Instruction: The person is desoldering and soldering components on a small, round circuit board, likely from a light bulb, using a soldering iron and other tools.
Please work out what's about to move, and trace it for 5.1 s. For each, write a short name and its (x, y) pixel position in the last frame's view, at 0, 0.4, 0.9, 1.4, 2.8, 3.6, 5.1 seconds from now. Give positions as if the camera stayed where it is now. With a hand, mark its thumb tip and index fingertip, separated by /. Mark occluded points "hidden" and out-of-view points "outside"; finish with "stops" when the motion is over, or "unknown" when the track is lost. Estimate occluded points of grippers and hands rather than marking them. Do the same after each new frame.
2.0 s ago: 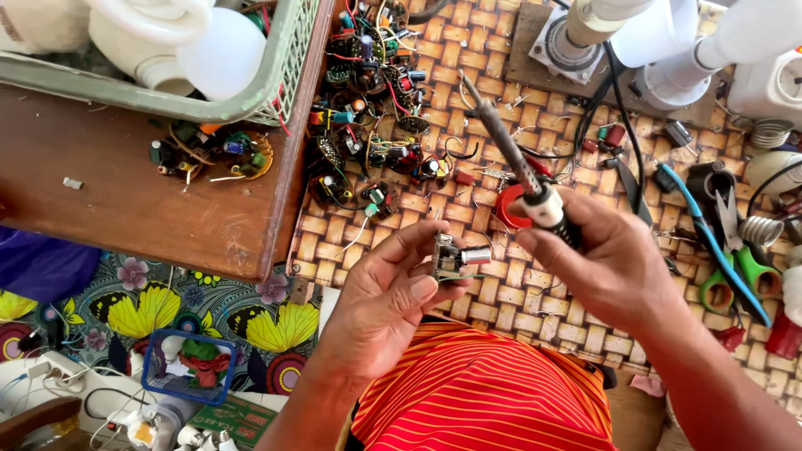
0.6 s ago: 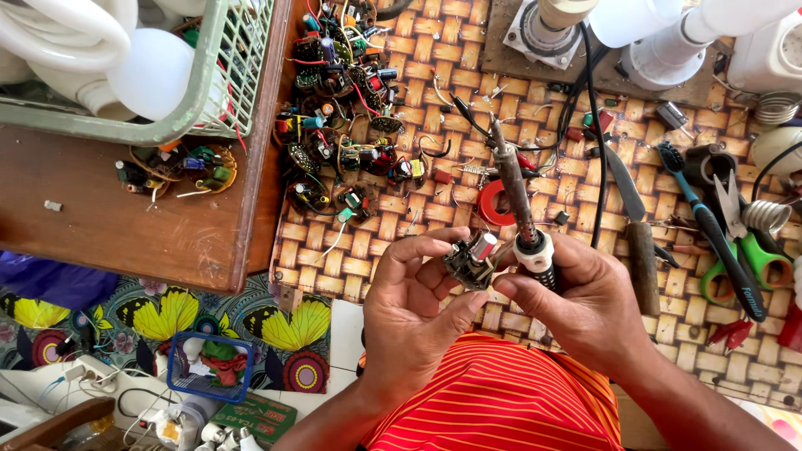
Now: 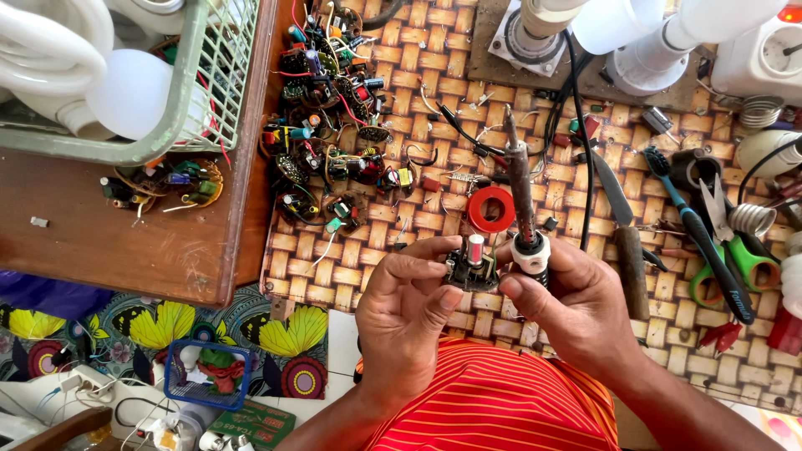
soldering iron: (528, 233) (540, 227) (539, 233) (529, 250) (506, 234) (507, 254) (567, 296)
small round circuit board: (472, 268) (477, 271) (483, 286) (480, 302) (489, 310) (476, 311) (426, 282)
left hand: (454, 293)/(437, 276) (470, 301)/(435, 275) (468, 310)/(459, 256) (457, 296)/(462, 281) (464, 324)/(461, 298) (453, 315)/(457, 297) (407, 303)/(407, 280)
right hand: (507, 280)/(500, 259) (516, 272)/(504, 258) (517, 277)/(510, 269) (506, 285)/(507, 283) (496, 282)/(487, 271) (495, 304)/(490, 279) (578, 309)/(588, 283)

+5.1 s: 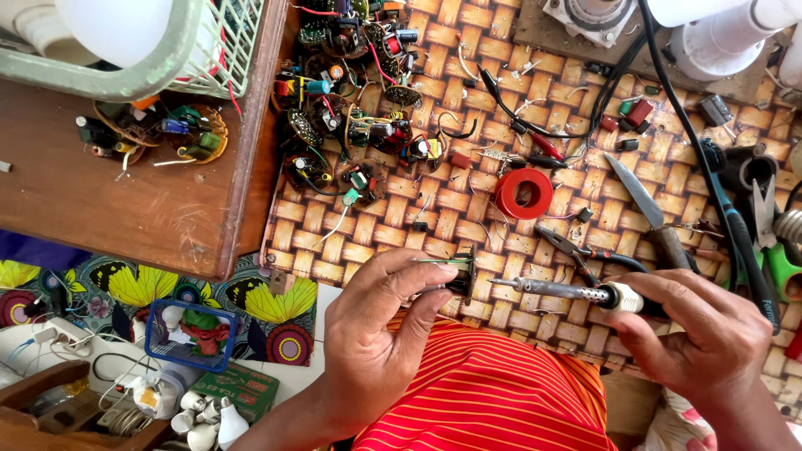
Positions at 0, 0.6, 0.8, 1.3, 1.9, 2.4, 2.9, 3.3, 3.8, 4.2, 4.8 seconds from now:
soldering iron: (601, 296) (590, 307) (588, 308) (584, 310) (584, 309) (588, 307) (591, 300) (591, 297) (592, 295) stops
small round circuit board: (464, 274) (468, 287) (469, 287) (468, 288) (471, 292) (470, 292) (474, 283) (477, 278) (480, 278) (485, 273) (488, 267)
left hand: (440, 295)/(443, 270) (440, 293)/(443, 275) (438, 292)/(446, 275) (437, 296)/(445, 282) (444, 300)/(443, 281) (449, 292)/(447, 277) (455, 283)/(450, 270) (459, 281)/(458, 264) (460, 279)/(460, 263) (464, 274)/(461, 259) (466, 268)/(465, 253)
right hand: (615, 312)/(625, 284) (594, 327)/(616, 296) (592, 327)/(614, 299) (590, 327)/(609, 300) (587, 335)/(611, 302) (589, 333)/(613, 300) (592, 324)/(616, 297) (591, 323)/(615, 290) (594, 324)/(614, 287) stops

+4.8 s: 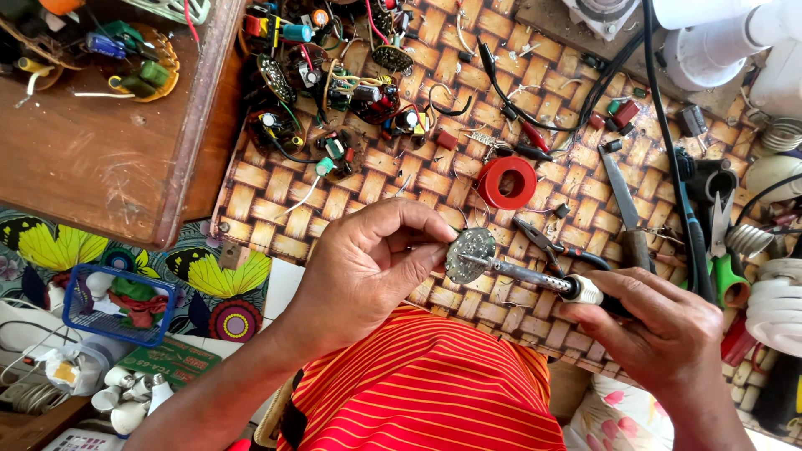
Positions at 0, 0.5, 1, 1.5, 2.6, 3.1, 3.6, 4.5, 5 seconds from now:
soldering iron: (566, 287) (565, 286) (564, 285) (562, 282) (558, 282) (555, 287) (562, 297) (569, 303) (600, 278)
small round circuit board: (470, 256) (468, 254) (466, 252) (466, 249) (457, 252) (448, 253) (442, 252) (451, 254) (471, 277)
left hand: (446, 255)/(447, 238) (444, 254)/(448, 237) (439, 248)/(458, 231) (440, 244)/(457, 229) (431, 243)/(452, 234) (424, 247)/(445, 234) (418, 251)/(439, 233) (427, 253)/(448, 238) (441, 272)/(456, 255)
right hand: (565, 315)/(586, 280) (564, 313)/(586, 278) (561, 309)/(586, 280) (562, 309)/(589, 276) (561, 309)/(585, 277) (558, 310)/(583, 279) (556, 320)/(595, 297) (562, 328)/(605, 307) (577, 322)/(621, 281)

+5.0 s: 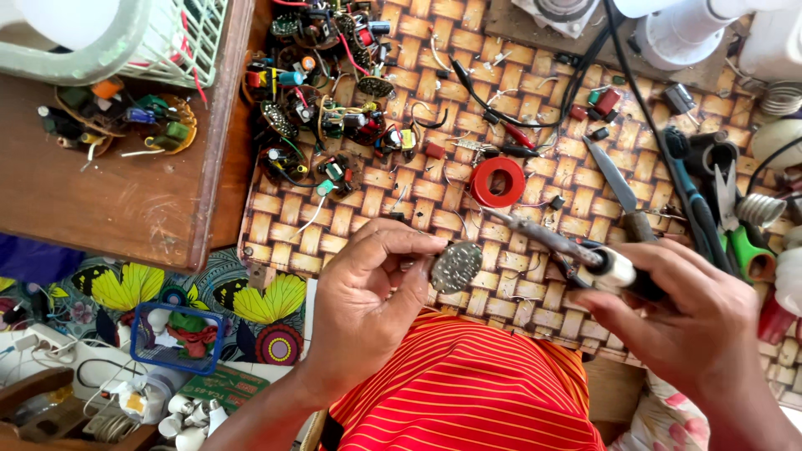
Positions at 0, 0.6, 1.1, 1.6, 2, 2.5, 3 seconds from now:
soldering iron: (594, 259) (551, 227) (554, 218) (543, 222) (548, 222) (538, 231) (532, 227)
small round circuit board: (455, 267) (515, 273) (526, 272) (524, 272) (528, 267) (526, 270) (529, 264)
left hand: (427, 265)/(439, 249) (486, 272)/(496, 257) (486, 284)/(501, 267) (495, 293)/(507, 265) (499, 289)/(509, 258) (515, 293)/(517, 266) (505, 280)/(509, 250)
right hand: (576, 305)/(617, 261) (532, 278)/(541, 271) (541, 269)/(536, 269) (541, 273)/(527, 264) (527, 302)/(535, 265) (544, 296)/(526, 273) (543, 284)/(521, 274)

